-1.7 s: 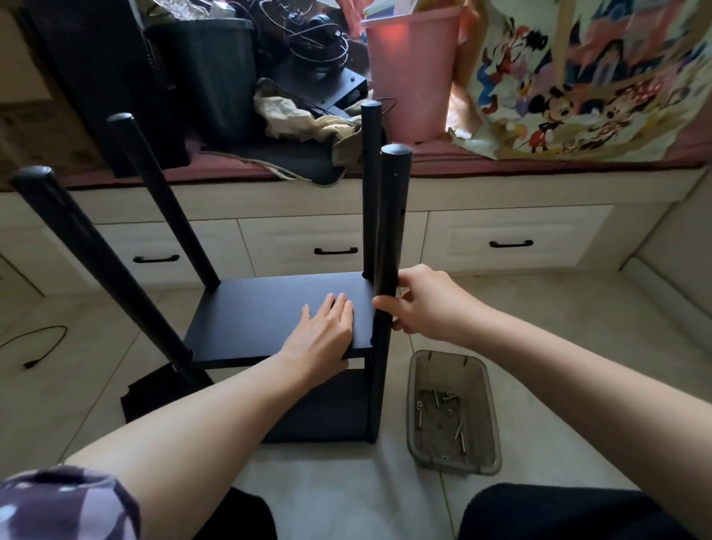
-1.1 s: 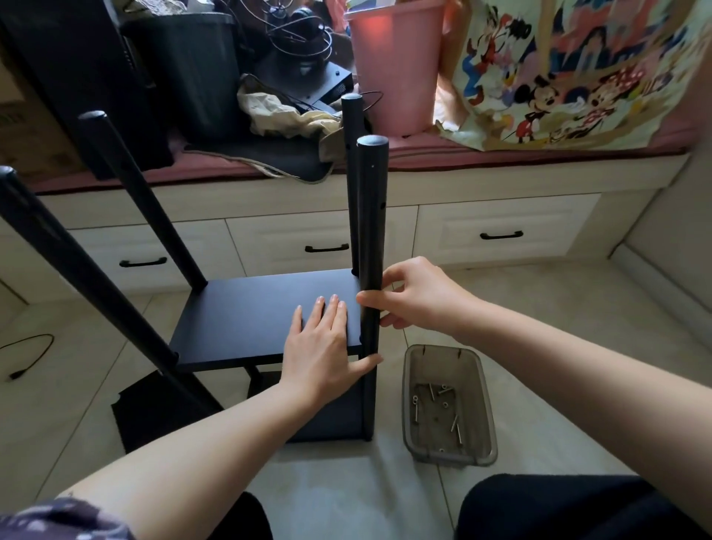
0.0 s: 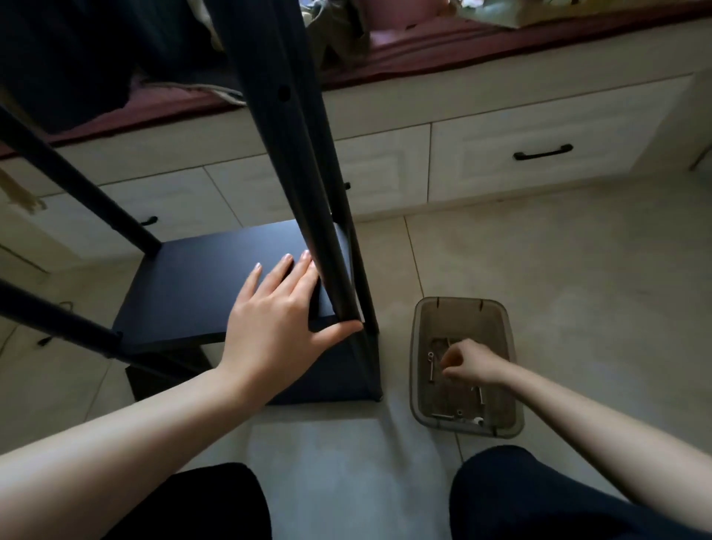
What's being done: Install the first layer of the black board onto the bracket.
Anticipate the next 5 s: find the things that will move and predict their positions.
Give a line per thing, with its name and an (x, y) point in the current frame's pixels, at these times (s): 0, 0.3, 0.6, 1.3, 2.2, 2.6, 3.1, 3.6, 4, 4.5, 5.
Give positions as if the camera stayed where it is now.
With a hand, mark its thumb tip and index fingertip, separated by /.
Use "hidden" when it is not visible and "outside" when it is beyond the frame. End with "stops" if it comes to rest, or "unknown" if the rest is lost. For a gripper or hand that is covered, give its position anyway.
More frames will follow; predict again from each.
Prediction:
black four-post shelf rack: (231, 284) (240, 282) (242, 281) (234, 284) (205, 292) (223, 285) (223, 284) (225, 282) stops
silver bolt: hidden hidden hidden (445, 378) (384, 318) (364, 331) (380, 325) (370, 327) (363, 324) (360, 332) (366, 325)
left hand: (359, 319)/(323, 263) (359, 324)/(321, 278) (355, 325)/(319, 277) (360, 321)/(323, 267) (307, 320)/(305, 330) (323, 326)/(324, 329) (326, 310)/(338, 309) (322, 308)/(341, 306) stops
right hand: (442, 373)/(442, 365) (434, 382)/(429, 361) (435, 386)/(431, 372) (447, 385)/(452, 374) (388, 335)/(391, 340) (368, 337)/(373, 346) (381, 329)/(387, 337) (366, 331)/(373, 342) (357, 323)/(360, 340) (358, 325)/(362, 338) (362, 335)/(372, 330)

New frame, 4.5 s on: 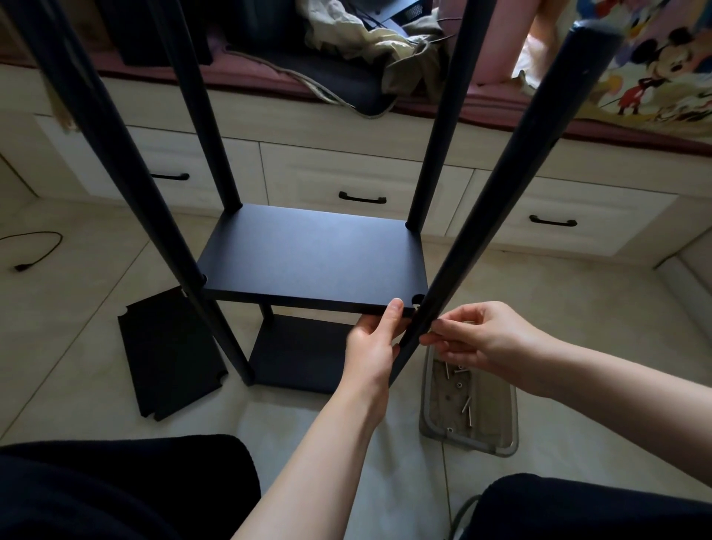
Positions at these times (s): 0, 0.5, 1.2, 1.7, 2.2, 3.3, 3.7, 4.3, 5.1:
black four-post shelf rack: (315, 256) (313, 256) (312, 255) (312, 254) (312, 256) (310, 255) (305, 253) (310, 253) (343, 256)
left hand: (397, 299)/(410, 307) (398, 300)/(409, 306) (399, 301)/(406, 304) (399, 300)/(409, 301) (399, 303)/(406, 304) (426, 317)/(403, 287) (415, 316)/(396, 283) (413, 308)/(387, 273) (408, 307)/(382, 277)
right hand: (432, 322)/(427, 334) (432, 331)/(437, 329) (430, 322)/(436, 320) (428, 322)/(435, 321) (425, 323)/(426, 280) (409, 281)/(406, 302) (399, 276)/(403, 295) (457, 327)/(449, 329) (433, 379)/(430, 369)

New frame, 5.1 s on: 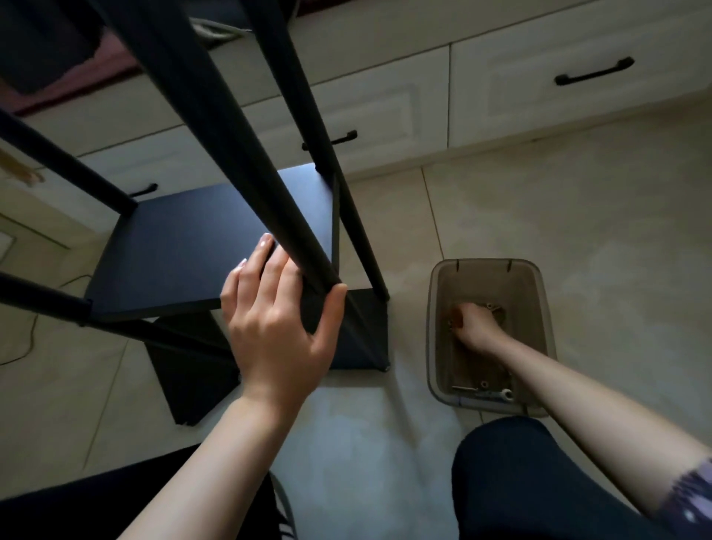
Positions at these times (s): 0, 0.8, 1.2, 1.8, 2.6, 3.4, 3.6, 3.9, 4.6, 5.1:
black four-post shelf rack: (217, 243) (217, 242) (206, 244) (181, 247) outside (19, 333) (55, 349) (80, 359) (59, 357) (70, 348)
small silver nut: (451, 324) (453, 322) (410, 267) (347, 241) (77, 234) (43, 268) (67, 286) (83, 304) (85, 316) (102, 320)
left hand: (330, 279)/(297, 247) (333, 273)/(300, 245) (336, 272)/(301, 240) (324, 250)/(290, 206) outside outside/(18, 302) (20, 346)/(60, 329) (48, 361)/(84, 346) (50, 365)/(2, 379) (52, 363)/(66, 309)
right hand: (454, 329)/(450, 318) (458, 324)/(457, 315) (414, 256)/(405, 270) (348, 234)/(336, 249) (90, 230)/(102, 237) (55, 261)/(74, 266) (75, 280)/(100, 284) (88, 298)/(111, 298) (90, 311)/(110, 311) (99, 318)/(117, 321)

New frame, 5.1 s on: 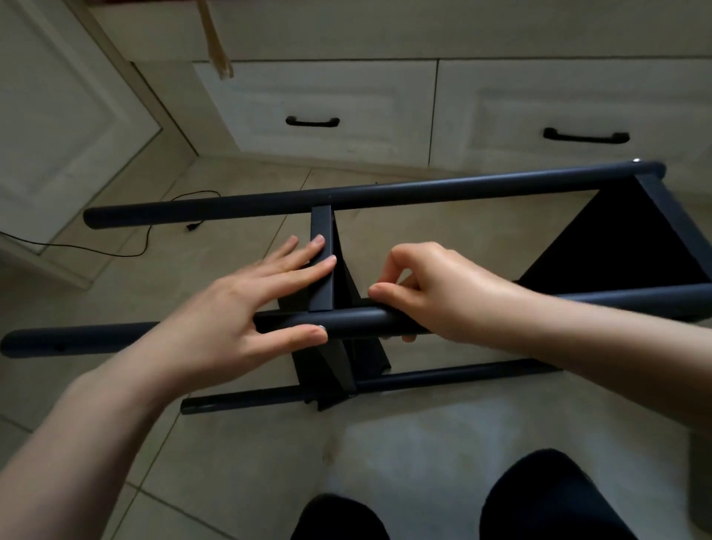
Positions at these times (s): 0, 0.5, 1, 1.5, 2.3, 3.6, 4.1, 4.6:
right hand: (363, 281)/(384, 293) (333, 301)/(328, 313) (332, 302)/(331, 315) (331, 307)/(331, 324) (329, 307)/(331, 326) (331, 309)/(335, 322) stops

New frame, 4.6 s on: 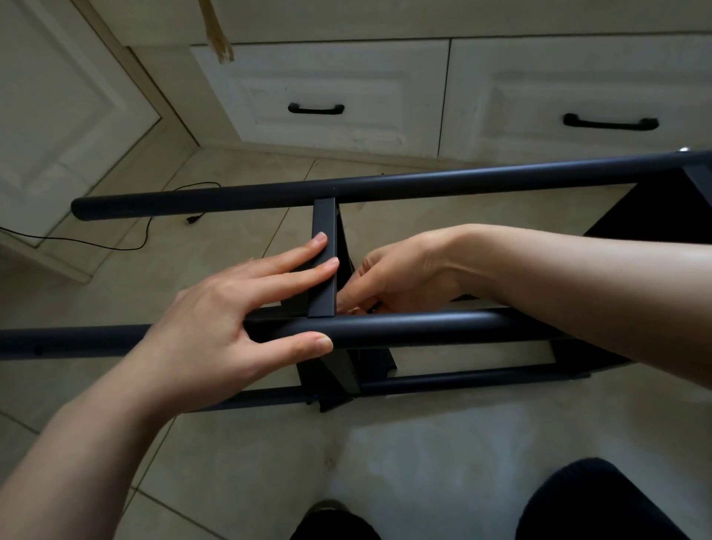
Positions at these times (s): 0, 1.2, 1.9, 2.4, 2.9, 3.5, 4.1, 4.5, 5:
left hand: (329, 351)/(350, 259) (328, 342)/(342, 257) (327, 342)/(343, 257) (328, 345)/(343, 257) (329, 345)/(343, 257) (329, 345)/(345, 260) (334, 348)/(347, 255) (305, 345)/(297, 292) (270, 363)/(266, 344)
right hand: (333, 309)/(340, 325) (329, 305)/(328, 320) (334, 308)/(328, 320) (328, 307)/(326, 324) (323, 303)/(330, 324) (328, 307)/(329, 325) (332, 312)/(340, 334) (357, 300)/(365, 313) (410, 323)/(379, 310)

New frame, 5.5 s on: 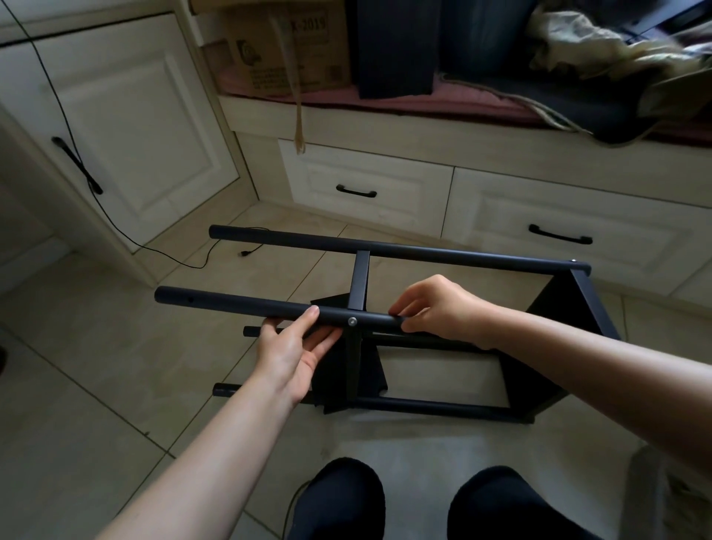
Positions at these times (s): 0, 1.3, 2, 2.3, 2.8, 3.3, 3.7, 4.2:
black four-post shelf rack: (358, 317) (557, 266) (590, 304) (622, 291) (617, 296) (623, 315) (638, 309) (604, 305)
silver bolt: (353, 322) (542, 316) (522, 380) (518, 356) hidden hidden hidden hidden
left hand: (315, 312)/(294, 302) (555, 231)/(536, 187) (559, 311)/(582, 241) (549, 304)/(578, 244) (503, 318)/(537, 251) (513, 336)/(495, 323) (627, 401)/(631, 355) (595, 416)/(632, 326)
right hand: (403, 326)/(389, 316) (594, 390)/(586, 354) (711, 283)/(709, 258) outside (695, 367)/(698, 324) (710, 392)/(700, 360) outside outside

